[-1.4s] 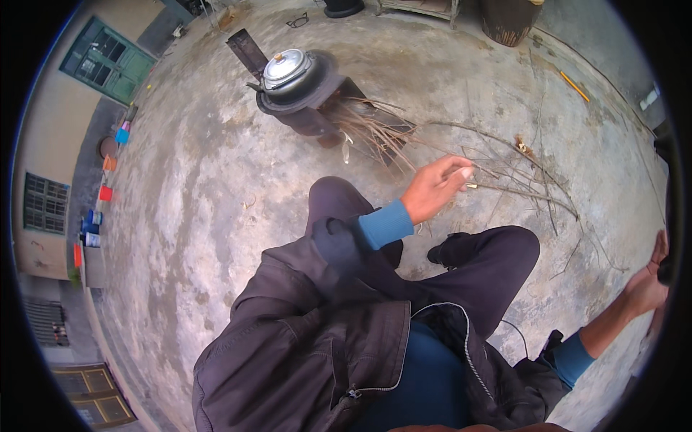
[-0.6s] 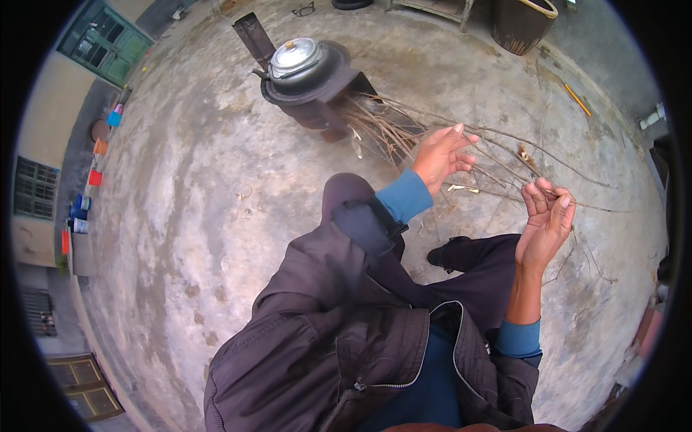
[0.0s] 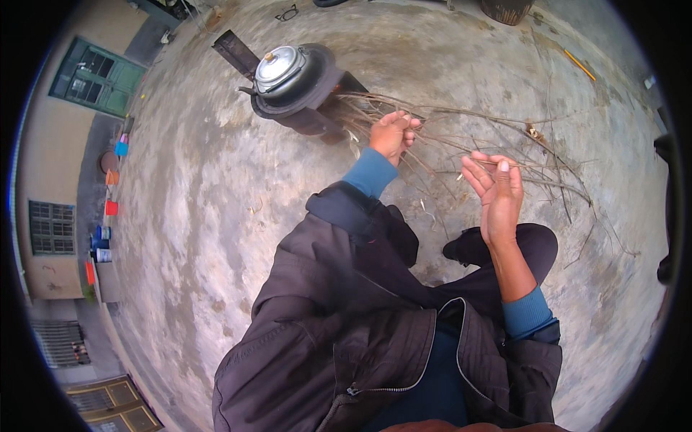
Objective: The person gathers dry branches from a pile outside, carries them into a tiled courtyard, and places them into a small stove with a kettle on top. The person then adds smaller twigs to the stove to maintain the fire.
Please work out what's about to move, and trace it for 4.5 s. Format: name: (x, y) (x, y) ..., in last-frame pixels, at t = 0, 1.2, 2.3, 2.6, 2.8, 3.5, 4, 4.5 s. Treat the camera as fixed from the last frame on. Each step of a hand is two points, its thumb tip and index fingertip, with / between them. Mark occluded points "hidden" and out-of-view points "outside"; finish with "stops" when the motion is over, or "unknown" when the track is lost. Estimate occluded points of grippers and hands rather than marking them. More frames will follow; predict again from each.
dry branch with thin offshoots: (443, 144) (402, 130) (438, 148) stops
long curved dry branch: hidden hidden (556, 162) (556, 162) (556, 162) (536, 160) (543, 155) (601, 234)
left hand: (408, 117)/(409, 114) (382, 136)/(380, 134) (358, 173)/(345, 183) (341, 176)/(333, 191) (333, 176)/(325, 192) (333, 175)/(324, 190) (333, 174)/(326, 189) (348, 173)/(338, 186)
right hand: (507, 160)/(491, 157) (480, 130)/(465, 127) (522, 265)/(522, 262) (488, 249)/(492, 247) (481, 243)/(489, 240) (558, 215)/(561, 215) (544, 234)/(547, 231) (585, 362)/(588, 360)

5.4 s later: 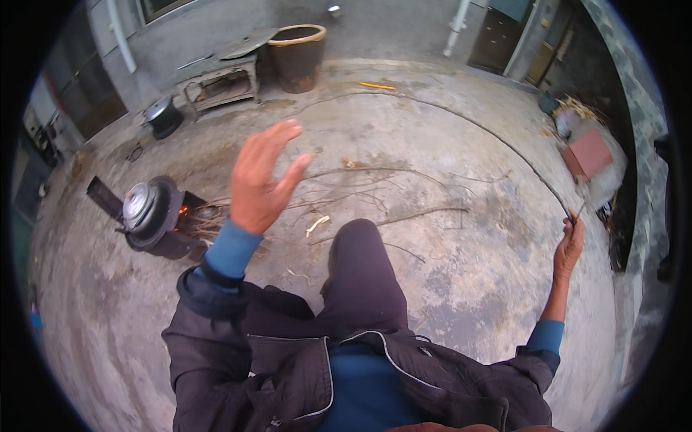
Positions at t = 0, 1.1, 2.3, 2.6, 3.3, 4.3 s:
long curved dry branch: (443, 107) (307, 87) (271, 149) (259, 178) (251, 225) (219, 218)
left hand: (303, 157)/(297, 128) (247, 106)/(239, 128) (212, 118)/(237, 113) (186, 143)/(207, 136) (222, 207)/(231, 212) (198, 234)/(203, 234)
right hand: (570, 225)/(570, 212) (445, 197)/(443, 181) (333, 195)/(329, 189) (321, 213)/(318, 212) (272, 230)/(271, 234) (234, 215)/(233, 217)

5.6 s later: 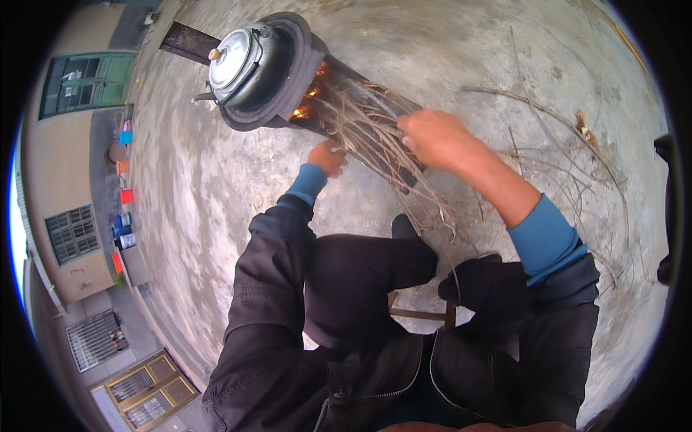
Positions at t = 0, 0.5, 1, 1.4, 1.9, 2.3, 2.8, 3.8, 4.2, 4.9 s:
long curved dry branch: (370, 108) (369, 110) (379, 123) (379, 123) (379, 123) (379, 123) hidden hidden hidden hidden
left hand: (343, 151)/(341, 150) (347, 163)/(339, 172) (360, 210)/(356, 189) (273, 369)/(276, 363) (298, 404)/(307, 404) (249, 392)/(261, 392) (199, 364)/(209, 363) (108, 226)/(114, 226) (116, 214)/(121, 215) (110, 147)/(114, 147)
right hand: (411, 141)/(410, 133) (401, 139)/(395, 132) (505, 205)/(496, 199) (575, 287)/(567, 286) (571, 144)/(555, 145) (208, 167)/(227, 172) (161, 177)/(174, 179) (138, 166)/(147, 167) (124, 122)/(129, 122) (99, 111)/(101, 111)

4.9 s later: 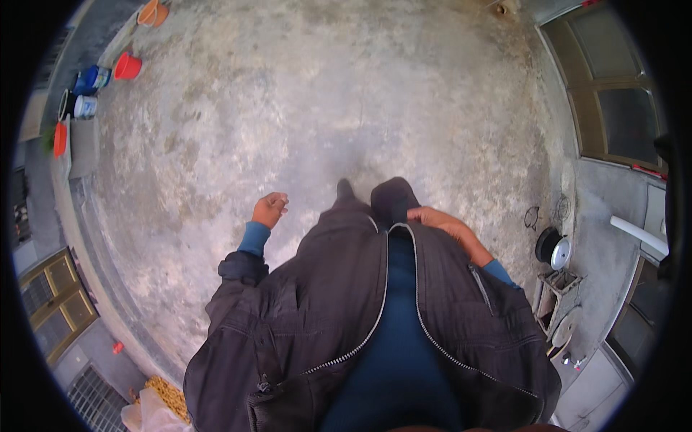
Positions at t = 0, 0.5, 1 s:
left hand: (284, 198)/(287, 198) (326, 67)/(325, 71) outside
right hand: (402, 230)/(401, 231) (423, 80)/(421, 78) outside

